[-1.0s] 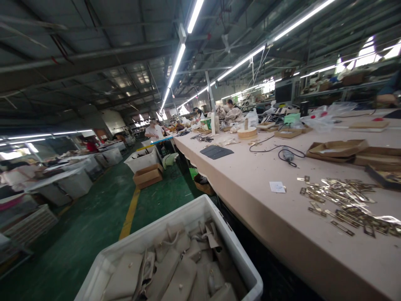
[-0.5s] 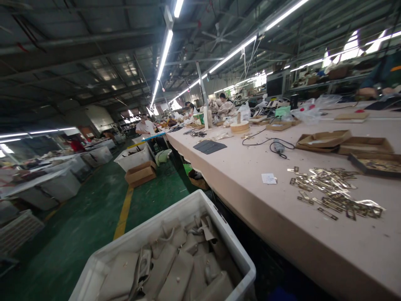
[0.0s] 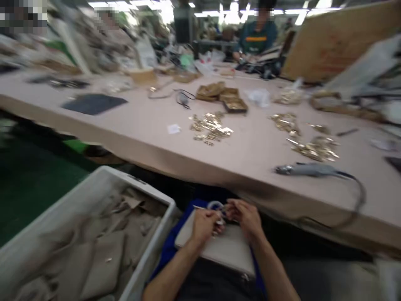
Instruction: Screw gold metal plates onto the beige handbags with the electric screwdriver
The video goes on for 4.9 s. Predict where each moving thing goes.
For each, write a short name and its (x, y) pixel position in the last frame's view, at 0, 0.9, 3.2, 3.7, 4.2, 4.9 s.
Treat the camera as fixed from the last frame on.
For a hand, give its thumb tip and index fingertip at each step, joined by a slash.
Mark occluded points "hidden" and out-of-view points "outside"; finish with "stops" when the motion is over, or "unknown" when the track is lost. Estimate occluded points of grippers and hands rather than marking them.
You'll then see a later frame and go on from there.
beige handbag: (216, 244) (226, 246) hidden hidden (203, 233) (222, 242)
gold clasp piece: (221, 219) (235, 219) hidden hidden hidden (229, 211)
left hand: (227, 213)/(228, 221) (235, 224)/(235, 219) unknown
right hand: (233, 201)/(234, 205) (237, 222)/(233, 211) unknown

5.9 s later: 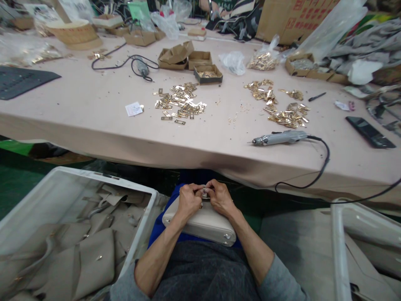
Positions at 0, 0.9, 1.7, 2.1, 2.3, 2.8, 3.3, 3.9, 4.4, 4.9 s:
left hand: (201, 191)/(206, 187) (203, 194)/(207, 191) (209, 194)/(209, 192) (214, 193)/(208, 192) (215, 196)/(211, 192) (210, 199)/(209, 204) (205, 197)/(205, 205) unknown
right hand: (208, 190)/(206, 191) (206, 188)/(209, 187) (212, 184)/(214, 184) (211, 185)/(214, 184) (212, 185)/(215, 184) (206, 190)/(208, 189) (201, 190)/(203, 195) (180, 126)/(176, 126) unknown

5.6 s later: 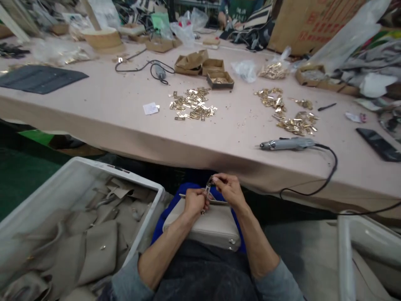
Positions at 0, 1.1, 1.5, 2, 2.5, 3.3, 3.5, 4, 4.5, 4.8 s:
beige handbag: (204, 222) (202, 221) (202, 221) (202, 222) (203, 222) (204, 223) (205, 223) (204, 228) (214, 211) (214, 210)
gold slotted metal plate: (211, 181) (209, 188) (208, 190) (208, 190) (209, 190) (208, 192) (208, 192) (207, 196) (206, 189) (205, 189)
left hand: (208, 191)/(211, 196) (210, 194)/(213, 194) (209, 197)/(213, 194) (209, 199)/(214, 194) (211, 197)/(214, 195) (213, 195)/(213, 198) (212, 196)/(212, 197) (211, 194)/(210, 198) (211, 191)/(209, 197) (210, 190)/(208, 197)
right hand: (214, 177)/(211, 178) (211, 185)/(209, 185) (211, 186)/(208, 186) (211, 186)/(208, 187) (211, 187)/(208, 188) (211, 190)/(206, 187) (209, 191)/(204, 188) (209, 192)/(204, 190) (287, 132)/(315, 137) (286, 130)/(299, 137)

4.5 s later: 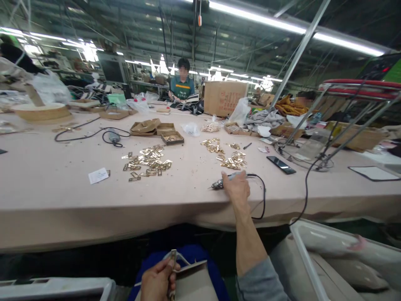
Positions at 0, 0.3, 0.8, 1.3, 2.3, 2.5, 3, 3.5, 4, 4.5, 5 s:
beige handbag: (185, 286) (185, 283) (185, 280) (182, 277) (181, 280) (181, 281) (178, 289) outside outside outside outside
grey electric screwdriver: (229, 180) (228, 176) (229, 171) (225, 168) (227, 169) (227, 169) (228, 172) (204, 219) (194, 227) (183, 233) (193, 242)
left hand: (178, 256)/(178, 266) (176, 256)/(177, 267) (176, 254)/(178, 266) (175, 251)/(177, 265) (175, 253)/(176, 266) (175, 253)/(176, 265) (174, 253)/(176, 266) (176, 256)/(179, 267) (176, 258)/(179, 266) (177, 260)/(179, 272) (180, 262)/(180, 275)
right hand: (225, 173)/(243, 172) (225, 171)/(236, 173) (228, 164)/(231, 163) (224, 158)/(226, 161) (226, 158)/(228, 162) (226, 159)/(228, 163) (227, 159)/(229, 164) (192, 213)/(195, 217) (177, 225)/(180, 232) (159, 248)/(169, 245) (170, 271)/(177, 253)

